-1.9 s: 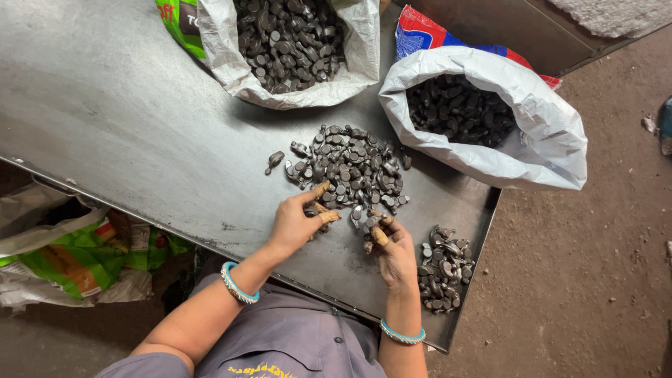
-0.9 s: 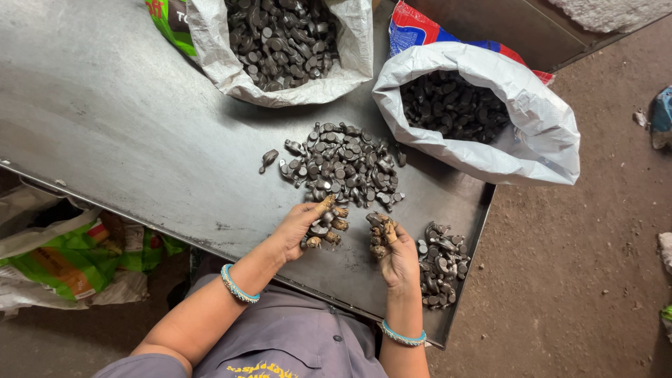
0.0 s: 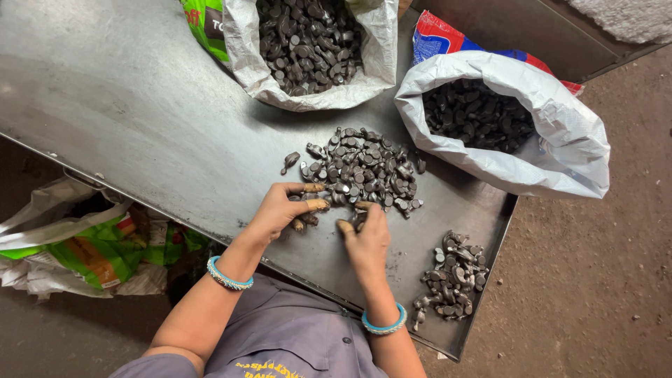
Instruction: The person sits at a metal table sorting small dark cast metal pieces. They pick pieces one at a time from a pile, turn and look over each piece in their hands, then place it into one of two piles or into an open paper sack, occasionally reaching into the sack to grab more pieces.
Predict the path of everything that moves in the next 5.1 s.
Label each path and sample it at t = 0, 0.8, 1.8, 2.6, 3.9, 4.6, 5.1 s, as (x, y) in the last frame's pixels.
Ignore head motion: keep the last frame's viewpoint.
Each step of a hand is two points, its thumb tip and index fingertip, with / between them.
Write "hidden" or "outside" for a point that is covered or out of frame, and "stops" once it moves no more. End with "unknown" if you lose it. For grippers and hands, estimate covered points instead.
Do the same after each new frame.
handful of dark metal pieces: (303, 213) (321, 228) (315, 227) (342, 243) hidden hidden hidden
few small cast metal pieces: (359, 218) (380, 237) (368, 221) (372, 230) (464, 247) hidden hidden
left hand: (322, 204)/(324, 191) (340, 218)/(346, 209) (326, 205)/(335, 204) (356, 216)/(362, 224) (360, 173)/(361, 143) (335, 227)/(333, 173) (363, 256)/(369, 223)
right hand: (341, 223)/(362, 208) (390, 238)/(395, 225) (371, 221)/(375, 216) (388, 224)/(382, 229) (451, 232)/(462, 233) (367, 227)/(374, 217) (388, 254)/(402, 246)

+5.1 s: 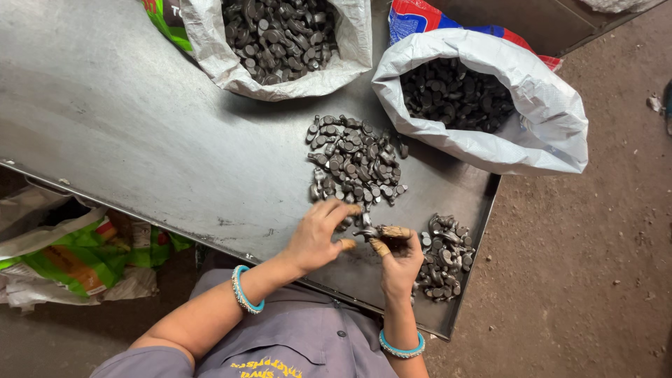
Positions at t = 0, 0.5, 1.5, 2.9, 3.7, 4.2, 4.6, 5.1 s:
handful of dark metal pieces: hidden (342, 239) (325, 219) (332, 223) (302, 203) (315, 211) (337, 238) (338, 244)
left hand: (352, 245)/(356, 211) (361, 231)/(355, 233) (338, 227)/(327, 215) (343, 225)/(337, 208) (324, 198)/(322, 191) (330, 210)/(327, 204) (362, 253)/(350, 241) (357, 227)/(358, 235)
right hand: (377, 240)/(390, 231) (385, 236)/(379, 229) (385, 242)/(401, 217) (371, 245)/(380, 227) (346, 223)/(361, 209) (359, 236)/(362, 227) (383, 239)/(389, 227) (382, 237)/(379, 226)

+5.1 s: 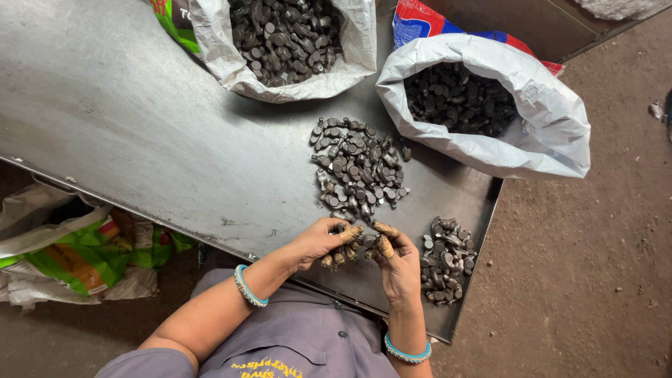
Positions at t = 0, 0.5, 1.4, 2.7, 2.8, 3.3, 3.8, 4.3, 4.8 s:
handful of dark metal pieces: (340, 246) (328, 238) (332, 239) (325, 230) (326, 230) (334, 241) (319, 225) (322, 229) (322, 229)
left hand: (359, 229)/(360, 238) (339, 211)/(347, 217) (347, 224)/(351, 226) (335, 204)/(348, 208) (336, 205)/(348, 207) (341, 214)/(359, 219) (316, 194)/(334, 202) (325, 200)/(346, 209) (326, 200)/(345, 209)
right hand: (383, 240)/(381, 229) (359, 220)/(374, 205) (395, 237)/(394, 216) (379, 228)/(387, 215) (395, 229)/(392, 215) (394, 234)/(386, 221) (352, 220)/(357, 207) (383, 246)/(397, 224) (388, 245)/(395, 226)

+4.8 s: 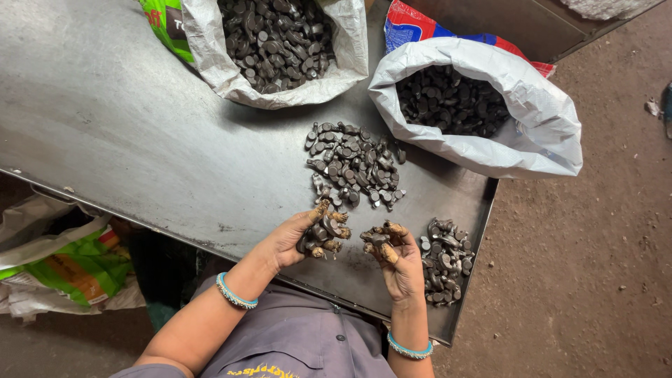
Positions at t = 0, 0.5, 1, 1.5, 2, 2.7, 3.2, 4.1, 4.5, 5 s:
handful of dark metal pieces: (320, 233) (338, 247) (434, 90) hidden hidden hidden hidden hidden hidden hidden
handful of dark metal pieces: hidden hidden hidden hidden (338, 241) (311, 218) (300, 204) (320, 222) (324, 223) (327, 230)
left hand: (323, 204)/(342, 213) (341, 217)/(358, 227) (461, 79)/(451, 62) (385, 176)/(384, 160) (352, 229)/(351, 230) (325, 200)/(325, 202) (325, 212)/(313, 183) (322, 193)/(333, 201) (327, 197)/(335, 206) (331, 203)/(341, 208)
right hand: (387, 247)/(393, 228) (364, 225)/(367, 215) (355, 212)/(362, 198) (367, 230)/(378, 217) (371, 238)/(369, 232) (348, 208)/(360, 189) (379, 229)/(386, 213) (349, 216)/(363, 197) (380, 220)/(383, 211) (371, 232)/(367, 213)

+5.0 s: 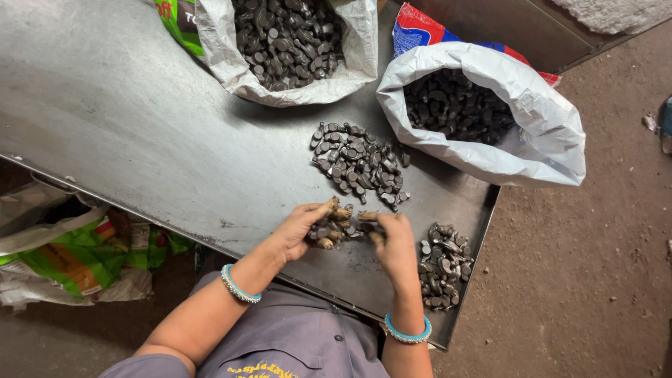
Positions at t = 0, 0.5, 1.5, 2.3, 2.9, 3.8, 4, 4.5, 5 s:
handful of dark metal pieces: (327, 230) (335, 237) (309, 219) (335, 238) (312, 217) (327, 240) (319, 232) (335, 220) (434, 114)
few small cast metal pieces: hidden hidden hidden hidden hidden (372, 214) (367, 213) (382, 212) (457, 148)
left hand: (332, 203)/(342, 209) (354, 232)/(357, 226) (318, 202)/(324, 196) (352, 227)/(358, 220) (316, 188)/(332, 198) (333, 213)/(353, 221) (324, 202)/(342, 210) (343, 191)/(359, 196) (463, 127)/(460, 95)
right hand: (371, 234)/(367, 215) (391, 245)/(398, 222) (356, 220)/(349, 199) (397, 236)/(392, 224) (361, 241)/(368, 227) (370, 221)/(380, 208) (368, 219)/(374, 206) (389, 217)/(390, 205) (440, 142)/(450, 129)

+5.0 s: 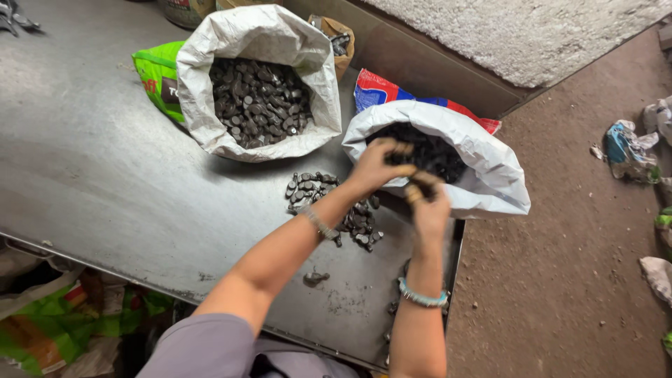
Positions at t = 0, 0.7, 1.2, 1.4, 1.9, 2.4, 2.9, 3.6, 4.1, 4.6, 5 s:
handful of dark metal pieces: hidden hidden (326, 285) (321, 289) (322, 296) (323, 302) (322, 299) (288, 266) (293, 270) (313, 298) (301, 286)
left hand: (423, 169)/(417, 141) (308, 242)/(309, 202) (346, 295)/(340, 277) (340, 296)/(332, 280) (336, 284)/(333, 288) (337, 280)/(336, 298) (336, 279)/(332, 292) (306, 270)/(306, 250) (307, 276)/(307, 258) (324, 276)/(332, 281) (320, 297)/(316, 282)
right hand: (407, 182)/(414, 171) (348, 254)/(347, 240) (365, 293)/(371, 272) (361, 293)/(369, 273) (357, 291)/(354, 279) (360, 289)/(351, 286) (357, 292)/(354, 286) (342, 291)/(357, 278) (376, 287)/(369, 271) (353, 276)/(367, 264) (353, 279)/(370, 266)

